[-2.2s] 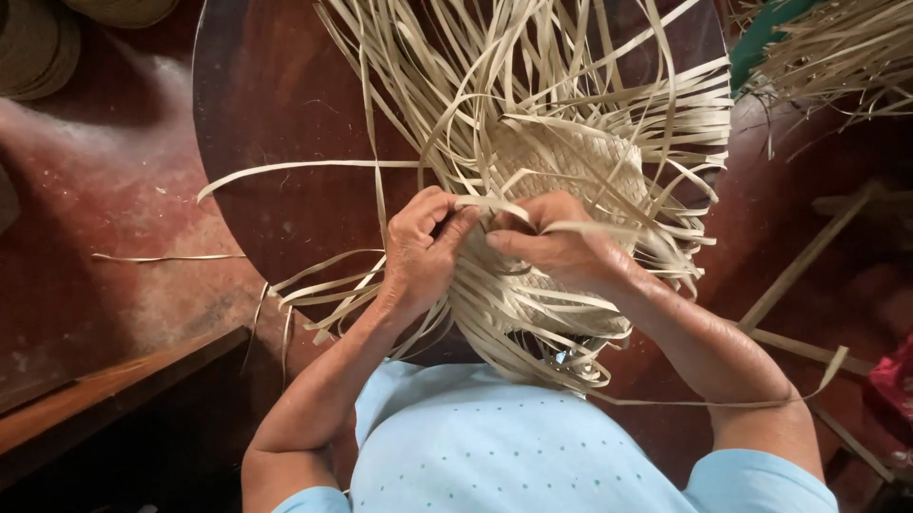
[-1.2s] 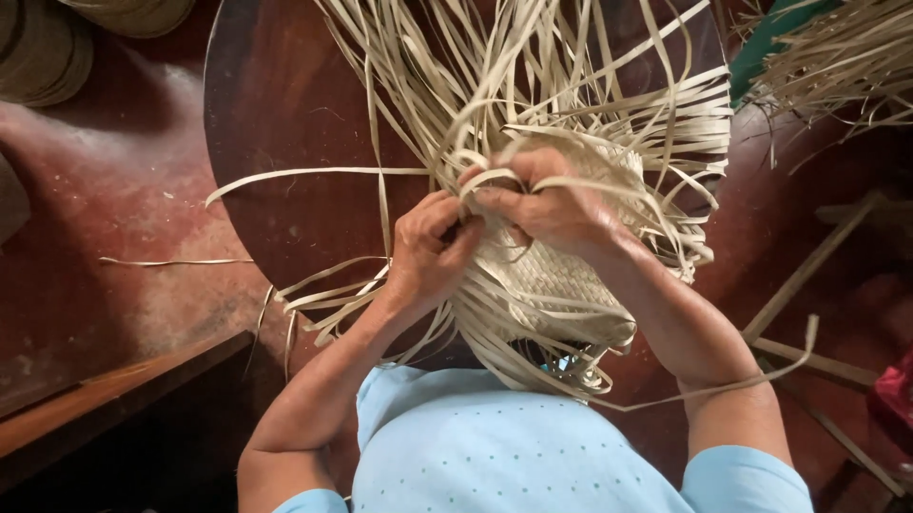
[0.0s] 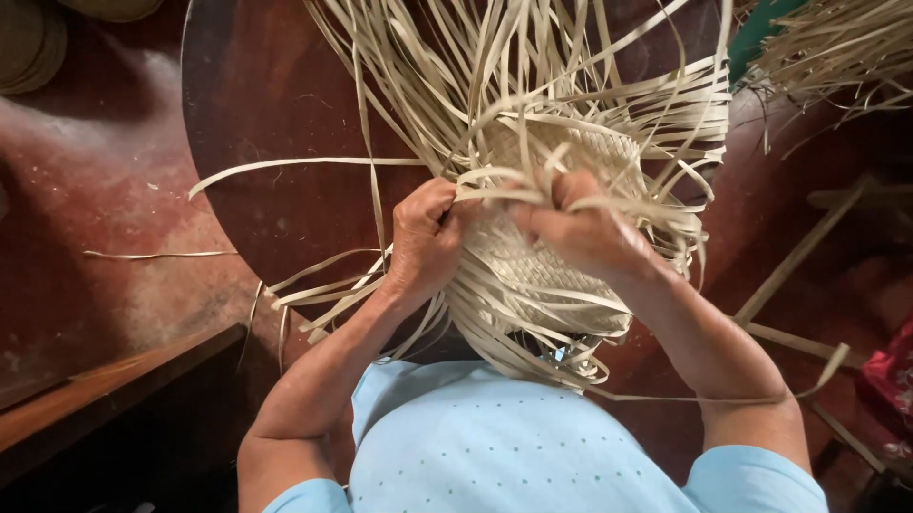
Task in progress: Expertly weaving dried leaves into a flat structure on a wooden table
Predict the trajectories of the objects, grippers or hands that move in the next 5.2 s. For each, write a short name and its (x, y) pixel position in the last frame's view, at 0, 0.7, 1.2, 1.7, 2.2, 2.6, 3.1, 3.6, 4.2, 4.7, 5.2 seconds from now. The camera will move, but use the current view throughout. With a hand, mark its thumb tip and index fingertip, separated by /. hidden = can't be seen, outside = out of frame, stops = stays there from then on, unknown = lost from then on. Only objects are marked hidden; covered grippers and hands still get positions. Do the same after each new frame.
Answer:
left hand: (477, 196)/(463, 220) (494, 201)/(471, 224) (487, 199)/(475, 227) (490, 201)/(479, 216) (355, 59)/(363, 60) (463, 212)/(464, 221) (485, 184)/(470, 181) (489, 186)/(477, 180) (486, 186)/(476, 187) (477, 223)/(471, 195) outside
right hand: (501, 218)/(496, 218) (486, 188)/(511, 214) (512, 274)/(547, 258) (480, 255)/(495, 202) (516, 257)/(518, 275) (503, 241)/(514, 282) (489, 196)/(474, 171) (486, 215)/(468, 174) (475, 205)/(477, 201) (479, 211)/(470, 203) (482, 209)/(467, 199)

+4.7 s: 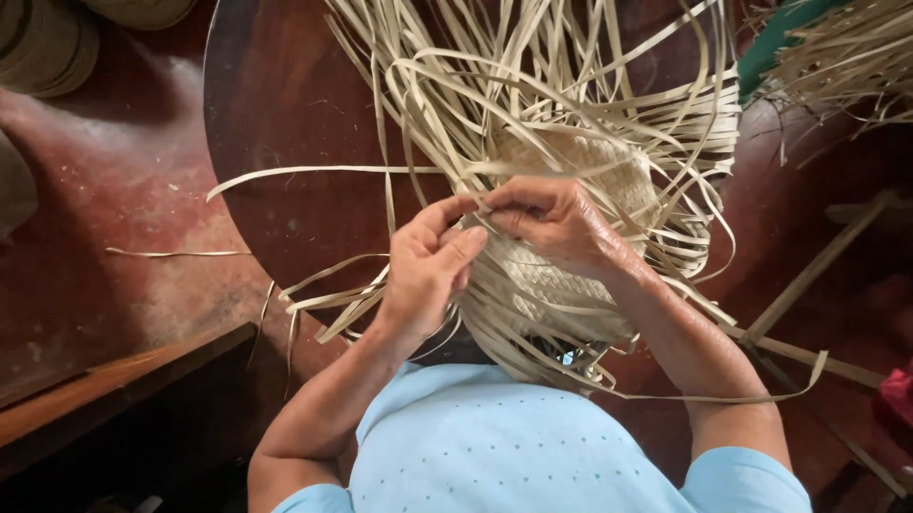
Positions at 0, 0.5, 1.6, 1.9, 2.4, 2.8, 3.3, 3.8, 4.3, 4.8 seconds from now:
left hand: (482, 228)/(477, 200) (25, 211)/(14, 195) (464, 226)/(458, 235) (457, 229)/(460, 235) (459, 219)/(456, 221) (464, 213)/(473, 213) (472, 212)/(475, 221) (471, 209)/(471, 216) (477, 216)/(471, 222) (475, 204)/(469, 223)
right hand: (484, 217)/(476, 208) (489, 215)/(474, 205) (492, 237)/(496, 222) (456, 207)/(449, 211) (461, 199)/(447, 204) (477, 236)/(472, 234) (501, 239)/(516, 239) (503, 231)/(495, 227) (477, 200)/(484, 202) (492, 238)/(498, 229)

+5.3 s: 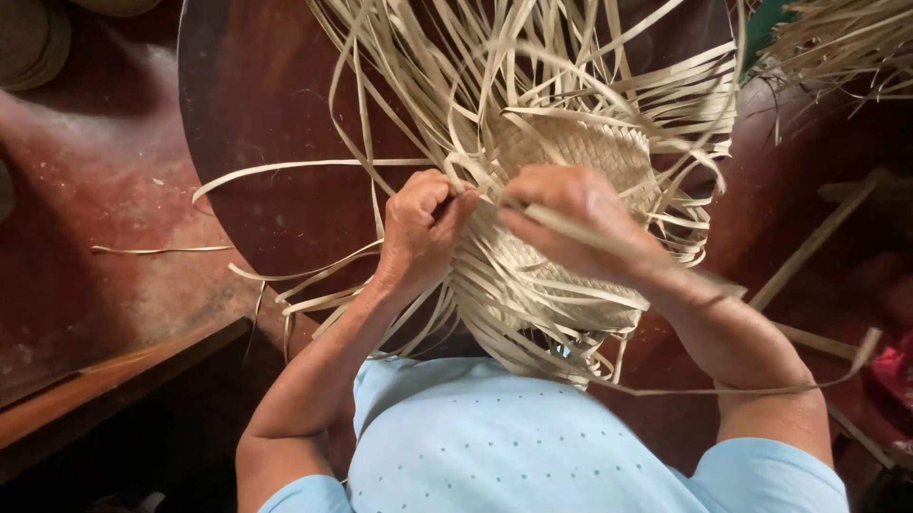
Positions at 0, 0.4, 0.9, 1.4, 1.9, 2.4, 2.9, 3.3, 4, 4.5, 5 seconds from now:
left hand: (476, 195)/(462, 217) (473, 192)/(468, 204) (483, 201)/(466, 217) (476, 184)/(452, 223) (481, 191)/(476, 210) (485, 191)/(484, 197) (486, 192)/(477, 210) (483, 185)/(465, 211) (483, 187)/(488, 172) (364, 66)/(390, 91) (445, 187)/(441, 181)
right hand: (505, 220)/(519, 228) (501, 209)/(492, 210) (485, 171)/(474, 161) (497, 221)/(503, 222) (533, 196)/(540, 200) (514, 211)/(507, 211) (495, 176)/(496, 174) (484, 193)/(490, 192) (502, 226)/(505, 220) (497, 253)/(522, 263) (511, 243)/(510, 276)

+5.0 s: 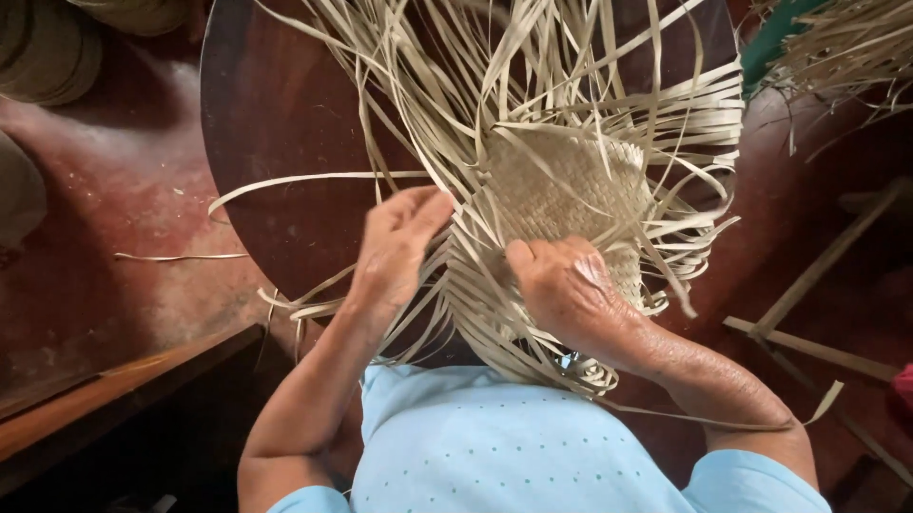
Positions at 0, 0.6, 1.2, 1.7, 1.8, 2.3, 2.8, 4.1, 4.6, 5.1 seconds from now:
left hand: (451, 198)/(447, 191) (496, 185)/(479, 173) (494, 185)/(479, 166) (491, 191)/(480, 158) (483, 177)/(455, 161) (482, 207)/(482, 169) (5, 168)/outside (464, 221)/(462, 222) (446, 208)/(446, 202) (457, 212)/(451, 221)
right hand: (516, 252)/(515, 284) (497, 203)/(488, 182) (494, 192)/(478, 173) (489, 189)/(476, 172) (488, 187)/(480, 177) (496, 184)/(487, 178) (487, 190)/(472, 192) (474, 209)/(472, 210) (443, 194)/(448, 198) (451, 209)/(453, 206)

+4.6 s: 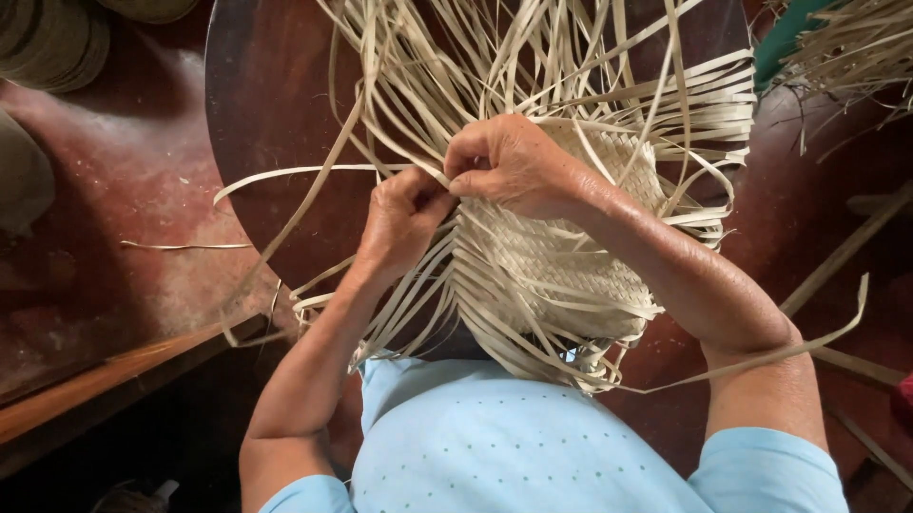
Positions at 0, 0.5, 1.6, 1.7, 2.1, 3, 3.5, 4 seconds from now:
left hand: (452, 200)/(451, 195) (462, 204)/(456, 214) (478, 204)/(473, 215) (483, 198)/(480, 210) (474, 198)/(475, 199) (476, 198)/(474, 208) (486, 193)/(483, 205) (486, 192)/(465, 219)
right hand: (449, 186)/(454, 190) (456, 201)/(458, 198) (507, 234)/(536, 254) (503, 222)/(523, 244) (504, 232)/(493, 234) (470, 161)/(470, 172) (500, 238)/(517, 242) (508, 218)/(512, 225)

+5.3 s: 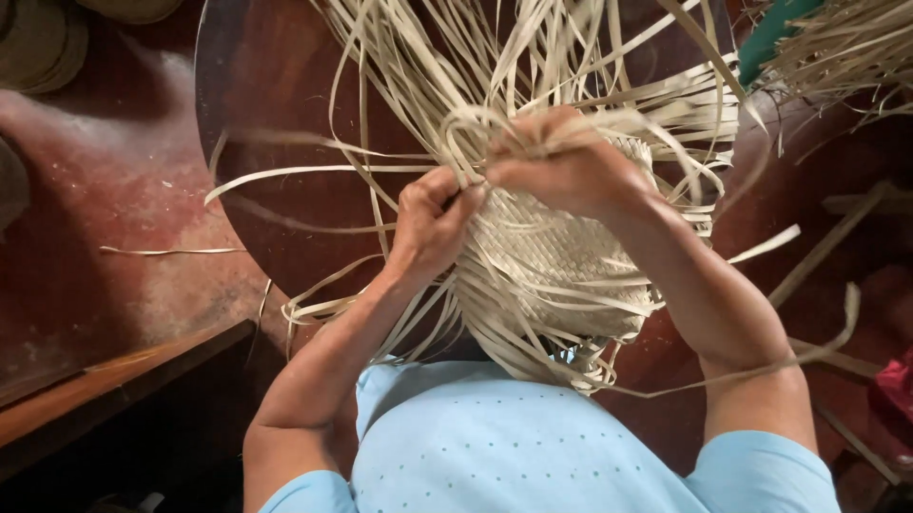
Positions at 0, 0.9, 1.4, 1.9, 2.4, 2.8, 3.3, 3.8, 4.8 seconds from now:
left hand: (483, 195)/(463, 220) (495, 185)/(491, 196) (497, 197)/(489, 200) (495, 186)/(475, 214) (494, 184)/(477, 220) (499, 176)/(500, 181) (480, 172)/(482, 166) outside/(256, 23) (510, 185)/(486, 166)
right hand: (493, 181)/(500, 191) (509, 206)/(523, 221) (512, 171)/(498, 168) (499, 155)/(506, 178) (502, 187)/(505, 186) (535, 278)/(576, 252) (514, 262)/(536, 266) (539, 264)/(535, 278) (524, 286)/(526, 284)

